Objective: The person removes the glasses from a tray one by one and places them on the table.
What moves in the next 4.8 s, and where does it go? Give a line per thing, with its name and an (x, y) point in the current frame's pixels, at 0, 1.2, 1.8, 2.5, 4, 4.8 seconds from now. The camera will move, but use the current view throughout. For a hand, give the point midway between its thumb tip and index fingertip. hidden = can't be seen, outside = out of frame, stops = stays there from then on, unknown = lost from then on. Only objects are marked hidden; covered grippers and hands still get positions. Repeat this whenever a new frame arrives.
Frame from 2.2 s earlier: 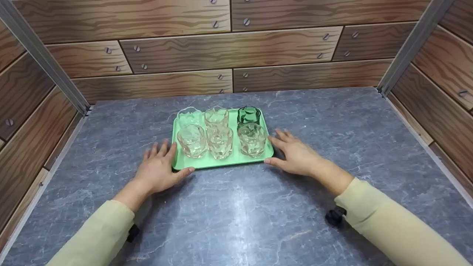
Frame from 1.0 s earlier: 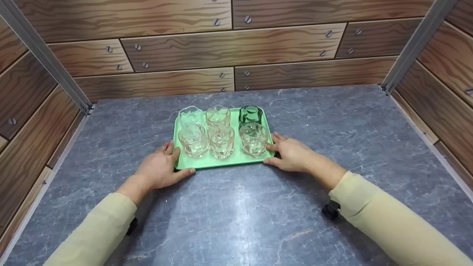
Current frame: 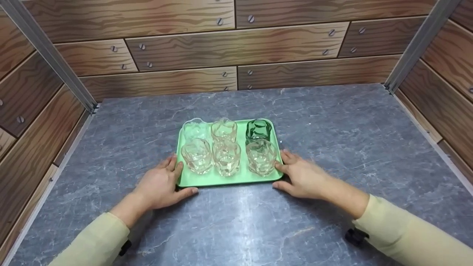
green plastic tray: (229, 153) (234, 170) stops
pale pink glass: (262, 157) (270, 174) (270, 174) (270, 174) (272, 174) (307, 138)
dark smoky glass: (259, 131) (265, 145) stops
pale pink glass: (227, 158) (233, 177) stops
pale pink glass: (224, 131) (228, 146) stops
pale pink glass: (197, 157) (200, 175) stops
clear colourless glass: (195, 131) (198, 147) stops
left hand: (198, 177) (198, 193) (197, 189) stops
right hand: (280, 175) (288, 193) (293, 184) (284, 168) (273, 171) (307, 136)

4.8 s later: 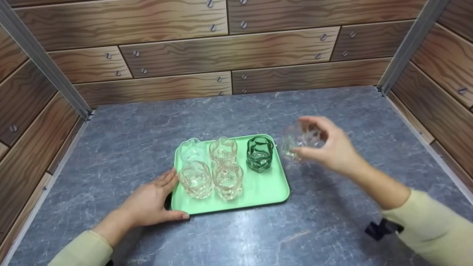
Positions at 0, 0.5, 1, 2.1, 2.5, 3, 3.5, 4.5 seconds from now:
pale pink glass: (300, 142) (298, 118) (292, 119) (286, 121) stops
right hand: (301, 139) (300, 114) (294, 115) (289, 118) (291, 117) (292, 113) (272, 129) (264, 153)

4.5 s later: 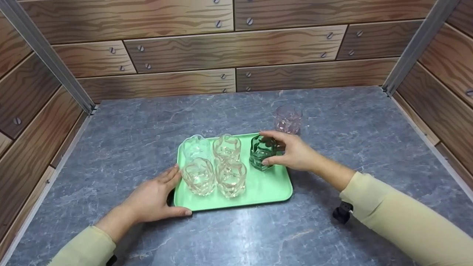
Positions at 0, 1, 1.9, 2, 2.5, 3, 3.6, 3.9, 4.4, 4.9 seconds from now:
dark smoky glass: (263, 152) (264, 156) (275, 157) (280, 152) (307, 121) (321, 110) (321, 116) (320, 119) stops
right hand: (267, 151) (267, 155) (280, 155) (285, 151) (313, 119) (328, 107) (328, 113) (326, 116) stops

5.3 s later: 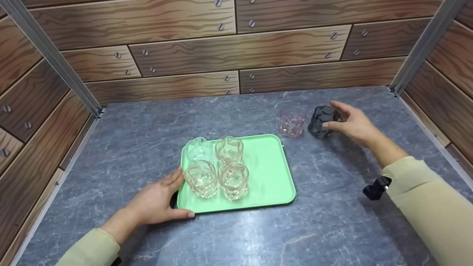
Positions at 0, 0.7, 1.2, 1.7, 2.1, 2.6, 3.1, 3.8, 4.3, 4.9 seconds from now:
pale pink glass: (234, 182) (234, 182) (234, 182) (234, 182) (234, 182) (234, 180) (235, 180) (255, 165) (284, 144) (302, 141)
right hand: (331, 117) (308, 114) (267, 143) (245, 171) (239, 176) (234, 177) (235, 177) (257, 161) (286, 139) (303, 134)

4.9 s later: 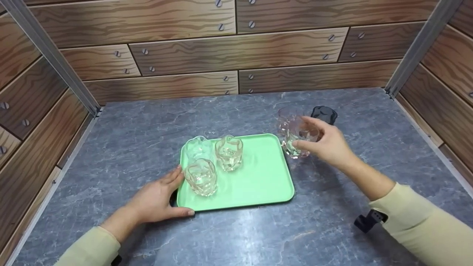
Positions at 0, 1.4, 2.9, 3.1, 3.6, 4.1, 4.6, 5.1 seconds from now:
pale pink glass: (301, 140) (301, 150) stops
right hand: (302, 134) (302, 145) (298, 127) (283, 126) (244, 139) (233, 148) stops

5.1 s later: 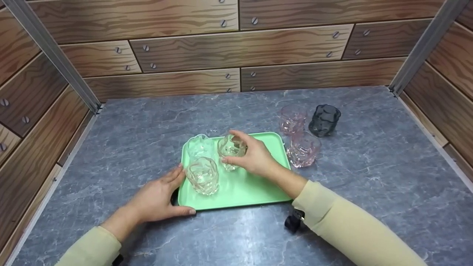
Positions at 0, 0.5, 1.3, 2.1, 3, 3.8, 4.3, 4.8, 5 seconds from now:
pale pink glass: (232, 152) (237, 155) (266, 131) (319, 120) (343, 127) (343, 137) (341, 142) (339, 145) (339, 146)
right hand: (233, 148) (237, 150) (266, 127) (318, 112) (346, 119) (345, 130) (342, 136) stops

